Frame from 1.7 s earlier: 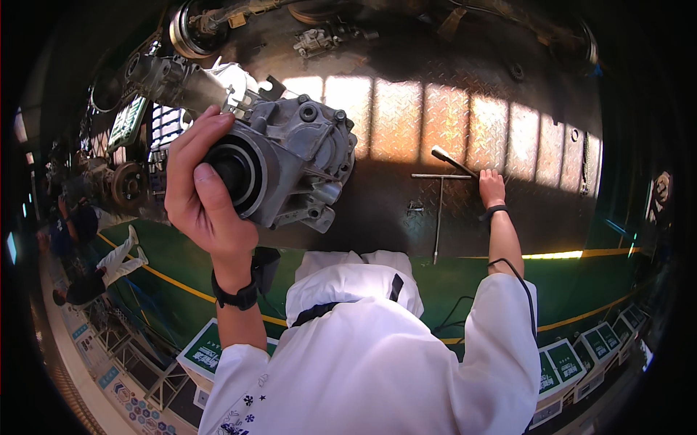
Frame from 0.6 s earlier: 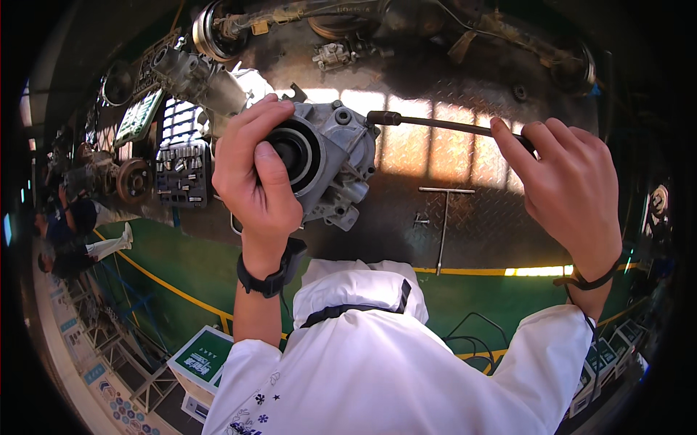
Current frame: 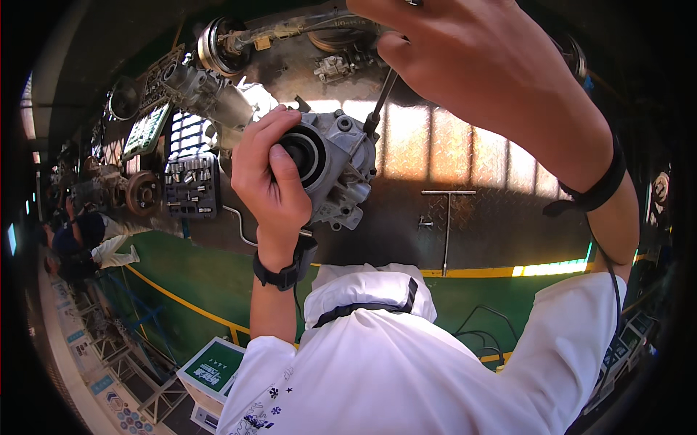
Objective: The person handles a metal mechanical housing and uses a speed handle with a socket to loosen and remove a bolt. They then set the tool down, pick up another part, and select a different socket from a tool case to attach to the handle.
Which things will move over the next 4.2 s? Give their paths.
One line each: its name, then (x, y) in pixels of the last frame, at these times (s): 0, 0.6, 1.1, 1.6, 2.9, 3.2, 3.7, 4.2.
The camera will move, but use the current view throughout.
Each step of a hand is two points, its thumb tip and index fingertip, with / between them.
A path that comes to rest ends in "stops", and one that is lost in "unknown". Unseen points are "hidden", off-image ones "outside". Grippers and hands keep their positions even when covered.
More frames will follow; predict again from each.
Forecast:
dark T-handle socket wrench: (389, 84) (399, 88) (445, 187) (449, 198) hidden hidden hidden hidden
chrome crank-shaped speed handle: (244, 239) (244, 239) (244, 239) (244, 239) (244, 239) (285, 252) (245, 239) (223, 238)
chrome hex socket: hidden hidden (308, 233) (308, 233) (308, 233) (325, 237) (284, 248) (227, 235)
left hand: (279, 139)/(294, 113) (281, 139)/(295, 114) (301, 164)/(287, 128) (279, 250)/(281, 242) (225, 249)/(227, 247) (234, 254)/(237, 251) (218, 242)/(223, 237) (215, 243)/(218, 227)
right hand: (415, 58)/(446, 61) (412, 43)/outside (552, 112)/(546, 106) (457, 211)/(452, 209) (221, 213)/(221, 208) (318, 229)/(320, 238) (276, 239)/(280, 242) (223, 237)/(225, 235)

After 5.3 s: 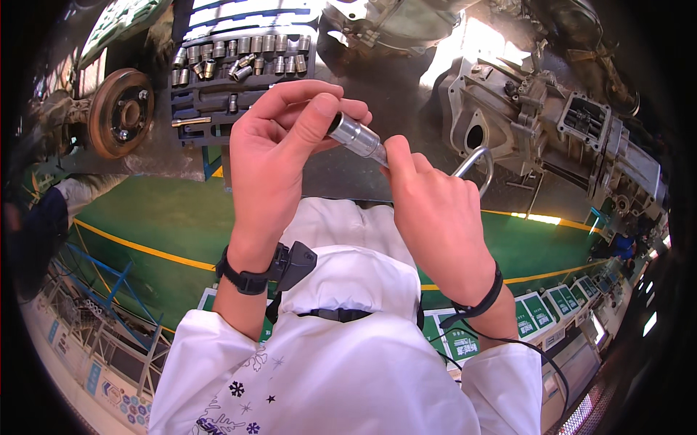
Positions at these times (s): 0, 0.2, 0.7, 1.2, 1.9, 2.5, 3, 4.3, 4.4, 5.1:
chrome crank-shaped speed handle: (462, 169) (464, 171) (369, 163) (374, 174) (374, 173) (377, 175) (378, 181) (361, 190) (357, 189) (359, 182)
chrome hex socket: (353, 134) (348, 136) (345, 147) (357, 154) (355, 148) (360, 147) (360, 150) (342, 153) (338, 152) (338, 139)
short steel socket: (301, 64) (301, 64) (301, 64) (301, 64) (301, 64) (301, 64) (301, 64) (301, 64) (301, 64) (326, 145)
left hand: (329, 98)/(336, 84) (328, 106)/(327, 85) (316, 136)/(316, 132) (229, 112)/(228, 98) (237, 95)/(237, 82) (250, 66)/(245, 57) (252, 67)/(243, 61) (296, 80)/(301, 54) (303, 77)/(305, 52) (327, 129)/(331, 123)
right hand: (398, 170)/(403, 163) (398, 175)/(399, 165) (368, 168)/(377, 160) (370, 175)/(379, 170) (366, 172)/(375, 170) (370, 174)/(380, 171) (369, 177)/(378, 175) (353, 184)/(361, 180) (350, 183)/(358, 180) (355, 187)/(368, 181)

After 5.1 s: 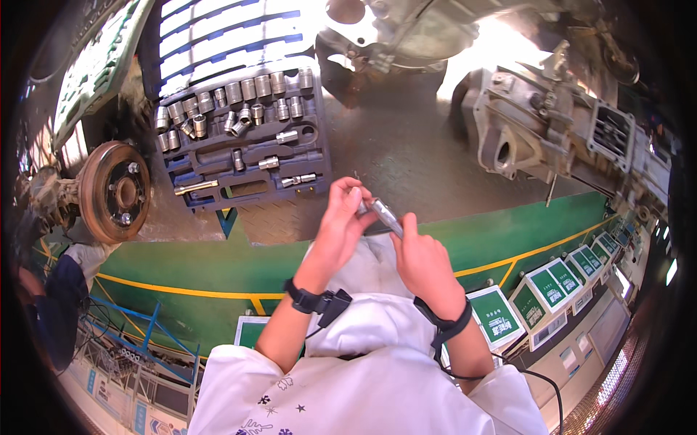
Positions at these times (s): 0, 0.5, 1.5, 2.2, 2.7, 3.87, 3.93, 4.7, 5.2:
chrome crank-shaped speed handle: (396, 227) (429, 240) (556, 281) (545, 264) (549, 262) (543, 259) (543, 260) (549, 258) (536, 275)
chrome hex socket: (380, 209) (445, 254) (596, 291) (596, 291) (596, 291) (596, 291) (596, 291) hidden hidden
short steel socket: (360, 206) (426, 236) (532, 286) (529, 276) (525, 270) (514, 259) (516, 263) (518, 271) (502, 267)
left hand: (359, 187)/(359, 175) (333, 140)/(350, 157) (526, 294)/(535, 274) (532, 256)/(525, 260) (523, 254)/(525, 252) (513, 235)/(514, 235) (516, 237)/(517, 241) (523, 247)/(522, 249) (503, 245)/(504, 244)
right hand: (394, 235)/(405, 225) (432, 250)/(440, 232) (533, 291)/(537, 278) (518, 276)/(518, 264) (525, 282)/(525, 268) (512, 268)/(515, 259) (512, 271)/(516, 260) (516, 276)/(519, 265) (507, 277)/(506, 261)

